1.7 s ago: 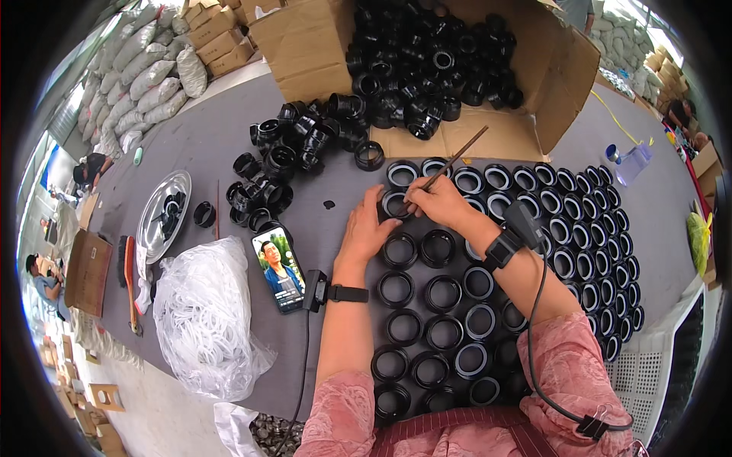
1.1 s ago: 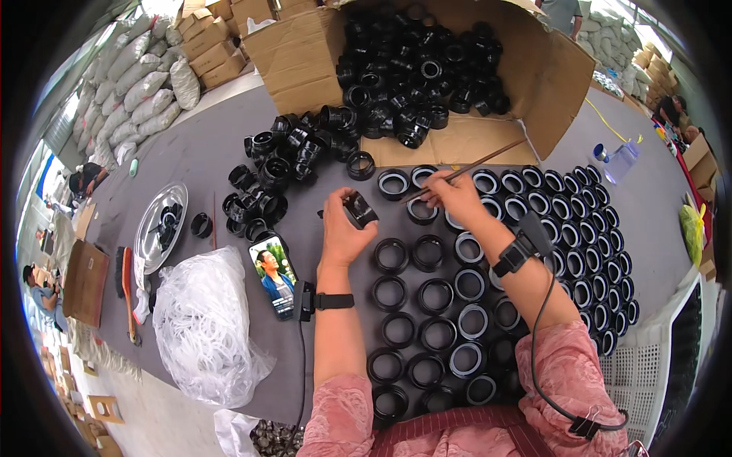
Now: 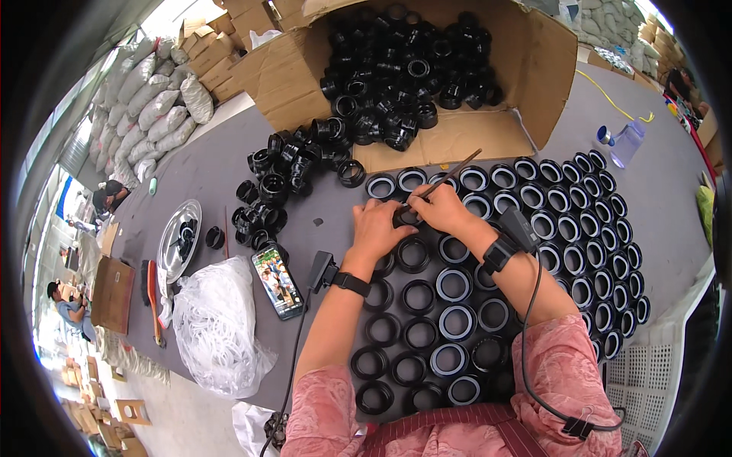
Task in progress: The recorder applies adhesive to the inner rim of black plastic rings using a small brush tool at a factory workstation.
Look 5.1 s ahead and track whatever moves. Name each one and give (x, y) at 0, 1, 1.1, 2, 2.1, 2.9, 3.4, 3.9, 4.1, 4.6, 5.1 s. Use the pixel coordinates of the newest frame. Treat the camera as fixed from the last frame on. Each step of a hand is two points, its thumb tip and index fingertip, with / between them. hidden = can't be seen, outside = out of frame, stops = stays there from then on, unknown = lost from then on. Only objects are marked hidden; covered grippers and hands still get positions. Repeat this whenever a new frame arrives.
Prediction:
thin brown brush stick: (444, 179) (458, 172) (467, 173) (476, 163) (447, 165) (413, 177) (392, 149) (399, 173) (434, 155) (514, 152) (495, 158)
black plastic ring: (381, 187) (381, 187) (381, 187) (381, 187) (381, 188) (375, 200) (379, 201) (367, 201) (393, 188) hidden hidden
left hand: (413, 232)/(400, 207) (419, 230)/(399, 202) (419, 230)/(399, 202) (378, 201)/(368, 168) (380, 201)/(366, 168) (383, 216)/(367, 191) (382, 217)/(367, 212) (381, 215)/(359, 184) (396, 209)/(376, 176) (388, 196)/(381, 171) (396, 206)/(388, 178)
right hand: (413, 199)/(412, 202) (425, 202)/(424, 207) (429, 197)/(428, 202) (430, 177)/(427, 181) (413, 177)/(411, 180) (380, 194)/(379, 193) (388, 180)/(395, 181) (377, 191)/(376, 194) (400, 183)/(400, 189) (480, 153)/(474, 156) (455, 165)/(450, 170)

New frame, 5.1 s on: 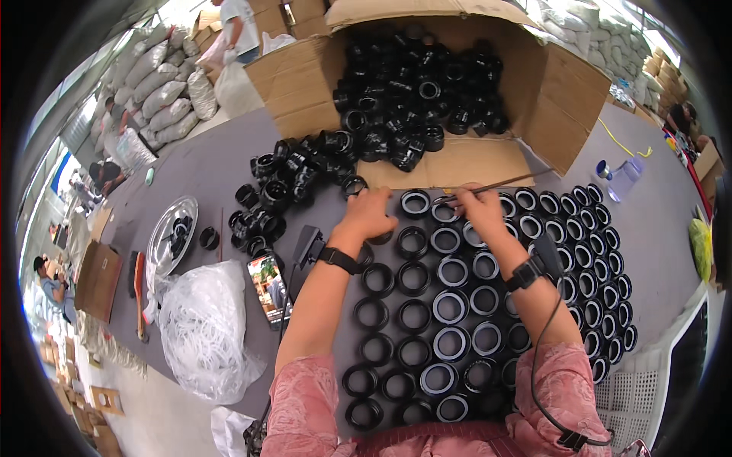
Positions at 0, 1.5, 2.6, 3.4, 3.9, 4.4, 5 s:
thin brown brush stick: (494, 186) (448, 184) (450, 186) (522, 206) (471, 193) (462, 167) (501, 184)
left hand: (392, 227)/(387, 198) (412, 224)/(403, 199) (415, 224)/(398, 185) (407, 220)/(420, 191) (423, 225)/(429, 203) (420, 226)/(423, 214) (425, 221)/(425, 210)
right hand: (455, 191)/(449, 194) (421, 199)/(418, 203) (423, 200)/(420, 205) (490, 207)/(483, 210) (443, 204)/(441, 204) (451, 198)/(452, 199) (475, 184)/(469, 189)

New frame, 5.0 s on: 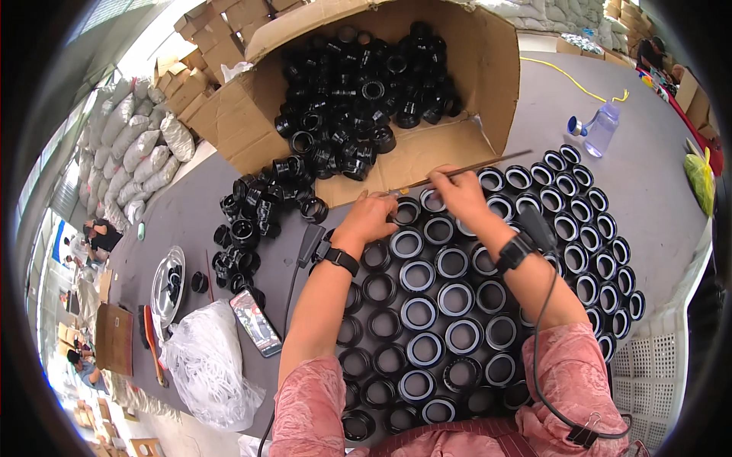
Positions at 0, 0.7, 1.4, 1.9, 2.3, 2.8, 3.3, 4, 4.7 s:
thin brown brush stick: (460, 171) (520, 202) (483, 178) (459, 156) (458, 182) (519, 168) (479, 193) (445, 214) (434, 216)
left hand: (393, 225)/(390, 213) (397, 218)/(409, 192) (419, 216)/(418, 203) (421, 218)/(419, 208) (420, 217)/(418, 208) (417, 185)/(413, 194) (403, 216)/(402, 206) (394, 262)/(390, 251) (399, 262)/(393, 251)
right hand: (431, 177)/(428, 183) (482, 205)/(474, 209) (451, 188)/(450, 191) (448, 184)/(450, 184) (432, 192)/(431, 191) (479, 170)/(472, 177) (440, 208)/(440, 214) (411, 237)/(413, 241) (407, 233)/(408, 237)

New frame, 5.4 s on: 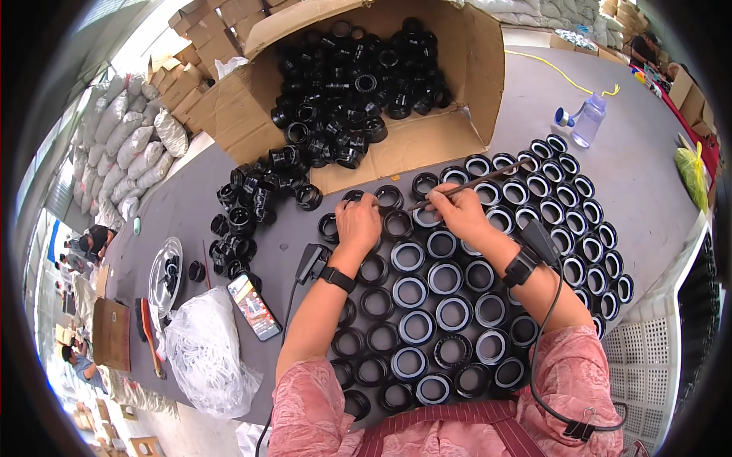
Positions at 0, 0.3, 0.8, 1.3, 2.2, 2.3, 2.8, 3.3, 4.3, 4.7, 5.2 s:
thin brown brush stick: (469, 185) (469, 181) (468, 190) (449, 183) (490, 183) (489, 180) (466, 214) (457, 233) (446, 226) (495, 214) (503, 212)
left hand: (380, 210)/(377, 208) (406, 225)/(406, 212) (417, 233)/(415, 221) (418, 231)/(416, 223) (415, 195)/(410, 201) (413, 197)/(409, 199) (392, 259)/(395, 245) (396, 274)/(396, 262) (399, 273)/(397, 264) (395, 242)/(391, 246) (406, 246)/(409, 235)
right hand: (433, 193)/(429, 199) (437, 197)/(438, 201) (437, 206)/(437, 210) (436, 193)/(437, 193) (462, 185)/(457, 191) (454, 193)/(453, 199) (429, 230)/(427, 233) (420, 250)/(419, 253) (412, 246)/(411, 248) (457, 216)/(450, 221) (460, 224)/(457, 229)

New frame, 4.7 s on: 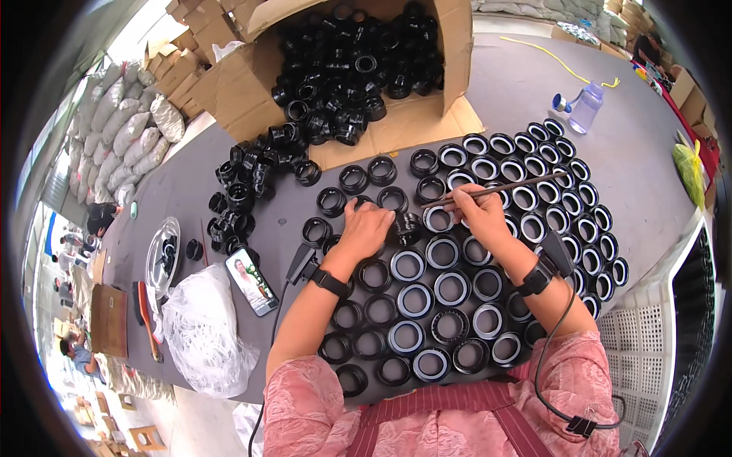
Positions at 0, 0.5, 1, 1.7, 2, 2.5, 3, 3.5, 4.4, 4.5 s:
thin brown brush stick: (492, 190) (499, 189) (488, 201) (477, 195) (472, 180) (522, 185) (456, 197) (458, 234) (450, 248) (454, 233)
left hand: (392, 217)/(389, 221) (403, 220)/(406, 210) (421, 234)/(425, 226) (426, 237)/(426, 229) (425, 237)/(425, 228) (422, 202)/(416, 204) (400, 230)/(399, 212) (380, 285)/(384, 260) (399, 283)/(398, 274) (399, 282)/(398, 273)
right hand: (454, 190)/(447, 196) (457, 199)/(454, 204) (452, 214)/(451, 218) (444, 205)/(445, 204) (444, 202)/(442, 212) (479, 190)/(472, 197) (443, 201)/(444, 202) (420, 255)/(421, 259) stops

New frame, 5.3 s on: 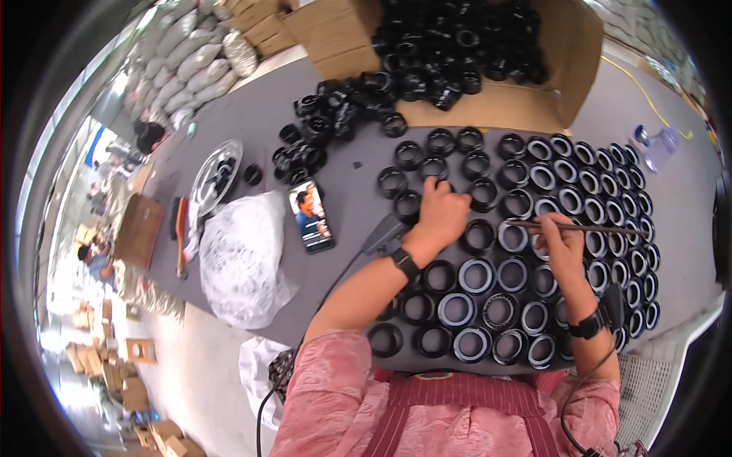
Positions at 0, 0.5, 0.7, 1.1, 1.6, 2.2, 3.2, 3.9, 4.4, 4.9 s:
thin brown brush stick: (574, 227) (560, 233) (555, 232) (550, 209) (549, 221) (572, 219) (529, 268) (516, 260) (584, 278) (552, 250)
black plastic ring: (476, 275) (476, 275) (476, 275) (476, 275) (476, 275) (476, 275) (471, 272) (473, 273) (473, 270) (470, 255)
left hand: (463, 212)/(462, 204) (484, 249)/(492, 238) (487, 250)/(490, 241) (485, 250)/(490, 240) (486, 249)/(490, 239) (496, 211)/(490, 211) (452, 287)/(456, 280) (455, 285)/(456, 281) (460, 253)/(455, 255) (460, 227)/(450, 229)
right hand: (544, 219)/(535, 221) (522, 233)/(519, 234) (520, 236)/(517, 237) (524, 230)/(525, 234) (514, 227)/(511, 230) (533, 229)/(530, 230) (483, 278)/(480, 280) (486, 265)/(483, 267) (552, 266)/(541, 266) (514, 247)/(509, 248)

